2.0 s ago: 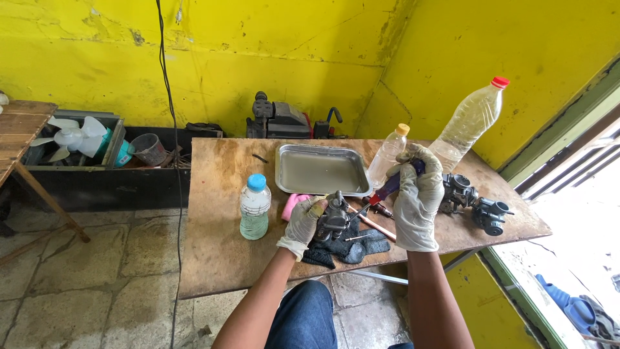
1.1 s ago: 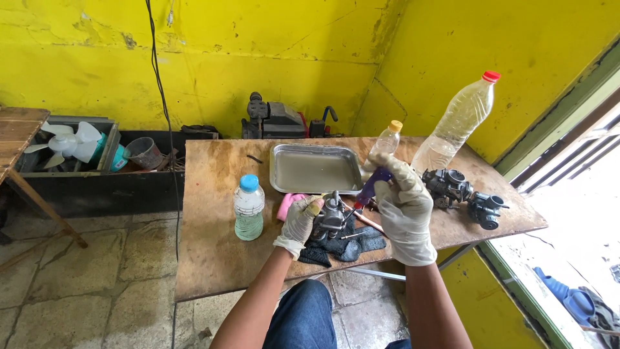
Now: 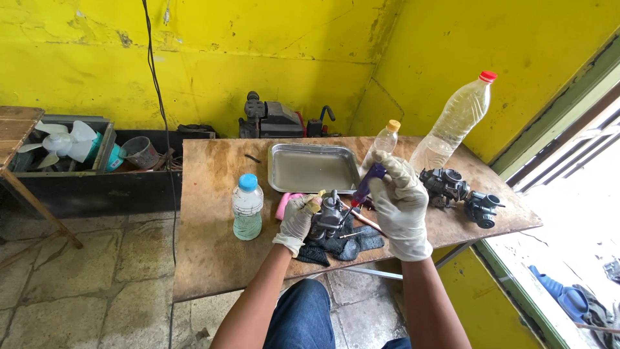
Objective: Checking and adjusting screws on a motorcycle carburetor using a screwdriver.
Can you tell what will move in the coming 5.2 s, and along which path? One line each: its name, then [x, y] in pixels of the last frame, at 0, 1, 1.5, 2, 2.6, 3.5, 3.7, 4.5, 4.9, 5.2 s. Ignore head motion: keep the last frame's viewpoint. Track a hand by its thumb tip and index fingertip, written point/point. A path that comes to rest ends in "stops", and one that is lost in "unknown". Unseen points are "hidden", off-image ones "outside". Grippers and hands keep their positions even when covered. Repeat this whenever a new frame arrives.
purple and red screwdriver: [366, 186] [371, 190] [372, 187] [371, 179] [369, 169] [365, 166] [366, 168] [371, 167] [364, 170] [364, 166]
right hand: [362, 177]/[374, 152] [367, 183]/[391, 151] [375, 185]/[386, 157] [364, 184]/[381, 152] [360, 173]/[377, 142] [368, 170]/[374, 138] [354, 171]/[369, 138] [359, 172]/[378, 141] [369, 184]/[386, 160] [362, 172]/[371, 139]

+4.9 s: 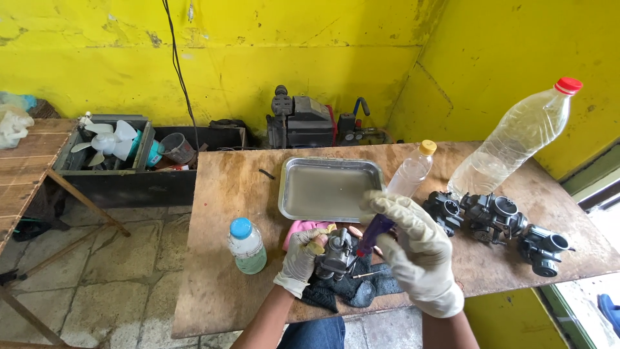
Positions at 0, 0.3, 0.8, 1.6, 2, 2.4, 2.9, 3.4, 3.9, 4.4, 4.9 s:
purple and red screwdriver: [373, 234] [359, 240] [331, 239] [342, 237] [352, 236] [358, 243] [350, 247] [354, 241] [387, 267] [424, 258] [378, 271]
left hand: [326, 234]/[334, 226] [328, 234]/[329, 237] [329, 236]/[328, 231] [328, 236]/[335, 227] [327, 235]/[333, 235] [329, 238]/[336, 228] [328, 236]/[336, 230] [331, 236]/[339, 237] [335, 238]/[337, 229] [324, 233]/[319, 220] [325, 234]/[320, 220]
right hand: [380, 249]/[401, 228] [372, 234]/[382, 200] [375, 235]/[379, 203] [367, 241]/[375, 210] [366, 238]/[377, 203] [358, 244]/[374, 206] [383, 238]/[383, 208] [377, 235]/[384, 217] [381, 244]/[397, 221] [443, 248]/[460, 240] [384, 277]/[400, 268]

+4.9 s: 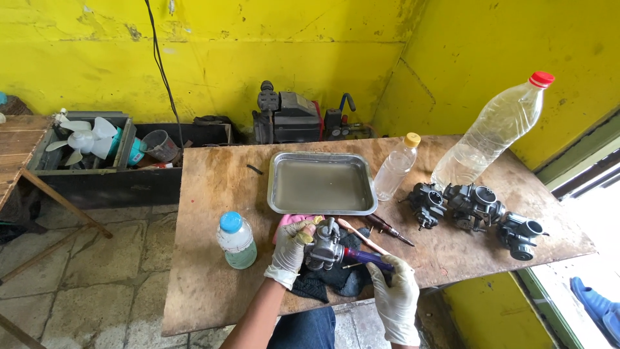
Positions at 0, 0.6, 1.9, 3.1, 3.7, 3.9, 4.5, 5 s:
left hand: [313, 226]/[308, 213] [312, 226]/[308, 212] [317, 220]/[315, 224] [274, 237]/[293, 212] [281, 246]/[283, 214] [284, 247]/[295, 221] [298, 250]/[301, 246] [308, 263]/[300, 243]
right hand: [371, 266]/[386, 257] [377, 268]/[382, 261] [395, 238]/[399, 225] [306, 280]/[349, 232] [321, 262]/[330, 225] [324, 263]/[328, 227] [327, 255]/[326, 240] [343, 268]/[335, 222]

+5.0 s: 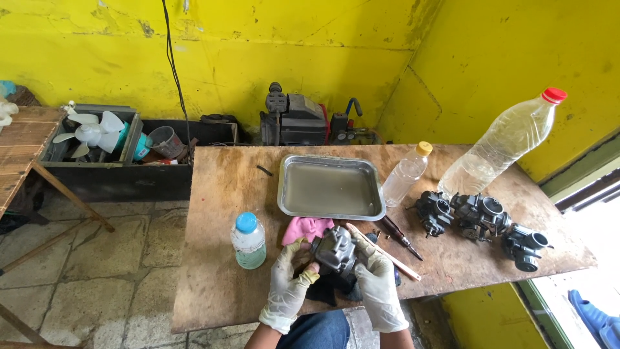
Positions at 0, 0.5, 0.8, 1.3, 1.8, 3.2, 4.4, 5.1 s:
grey metal carburetor: [335, 252] [329, 245] [335, 237] [332, 239] [329, 241] [337, 244] stops
purple and red screwdriver: [395, 274] [395, 274] [395, 274] [395, 274] [395, 274] [426, 248] [391, 243] [384, 242]
left hand: [319, 266]/[311, 246] [318, 260]/[305, 240] [318, 255]/[313, 233] [336, 259]/[311, 219] [340, 257]/[317, 219] [358, 265]/[330, 223] [354, 266]/[329, 227] [351, 263]/[326, 228]
right hand: [353, 273]/[347, 227] [322, 271]/[334, 226] [333, 259]/[341, 216] [333, 259]/[334, 220] [352, 257]/[358, 217] [442, 254]/[440, 239] [392, 251]/[410, 218] [390, 245]/[393, 224]

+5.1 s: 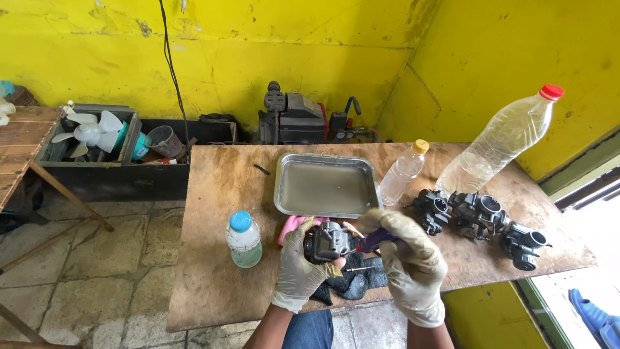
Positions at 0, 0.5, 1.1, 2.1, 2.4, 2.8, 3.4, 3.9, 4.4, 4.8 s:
purple and red screwdriver: [374, 239] [374, 234] [375, 236] [379, 235] [376, 229] [379, 232] [417, 237] [361, 258] [357, 259] [362, 260]
right hand: [383, 243]/[386, 222] [388, 236]/[394, 211] [401, 239]/[397, 223] [385, 241]/[411, 203] [398, 224]/[393, 207] [391, 238]/[395, 208] [403, 242]/[398, 234] [344, 256]/[345, 254] [344, 256]/[348, 257] [349, 259]/[346, 255]

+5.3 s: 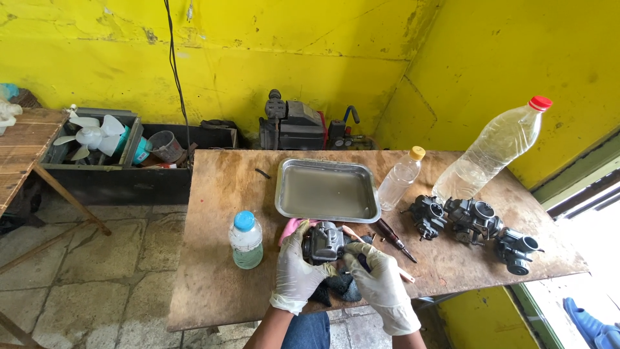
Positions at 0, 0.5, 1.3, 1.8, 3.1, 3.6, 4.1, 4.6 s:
purple and red screwdriver: [362, 261] [371, 251] [389, 237] [376, 254] [385, 254] [383, 234] stops
left hand: [342, 262]/[310, 221] [347, 263]/[317, 225] stops
right hand: [346, 256]/[342, 248] [367, 266]/[363, 243] [401, 228]/[414, 214] [375, 255]/[383, 245] [376, 247]/[369, 245] [390, 235]/[396, 215] [395, 231]/[392, 207] [399, 227]/[393, 204]

